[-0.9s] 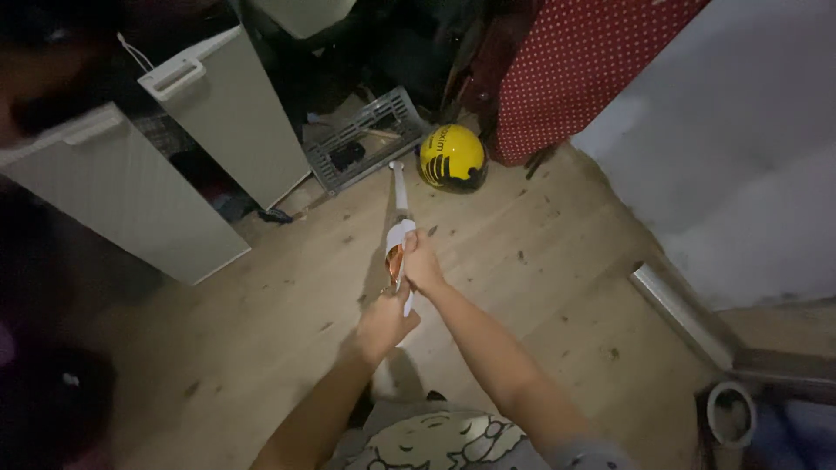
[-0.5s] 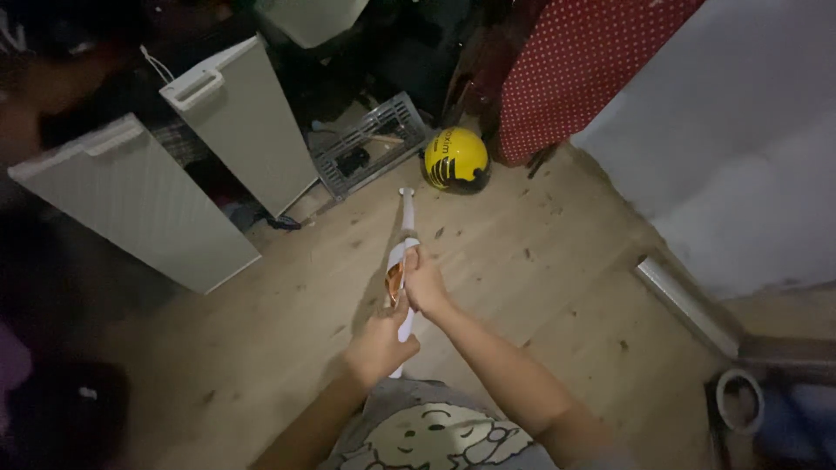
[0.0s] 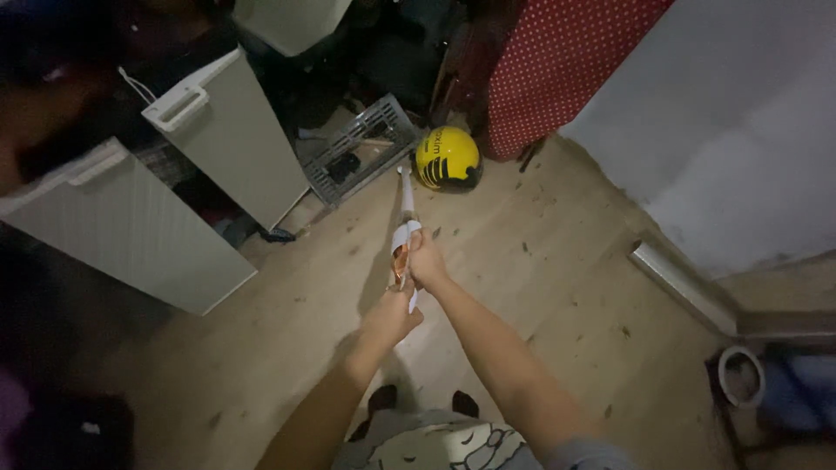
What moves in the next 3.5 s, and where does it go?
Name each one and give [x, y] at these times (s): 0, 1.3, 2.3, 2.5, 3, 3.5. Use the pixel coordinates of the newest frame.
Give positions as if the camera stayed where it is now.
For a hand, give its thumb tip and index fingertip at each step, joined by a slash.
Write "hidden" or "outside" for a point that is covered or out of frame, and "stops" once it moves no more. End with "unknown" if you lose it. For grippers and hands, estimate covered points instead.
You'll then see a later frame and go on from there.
white and copper stick vacuum cleaner: [405, 240] [427, 203] [430, 220] [425, 222] [404, 235] [390, 245]
left hand: [415, 315]/[409, 283] [420, 271]/[419, 259] [426, 282]/[415, 289] [425, 269]/[413, 288] [397, 292]/[386, 303] [381, 307]/[371, 288]
right hand: [414, 231]/[416, 235] [412, 224]/[413, 232] [416, 255]/[420, 248] [410, 239]/[411, 246] [387, 257]/[391, 265] [371, 263]/[378, 270]

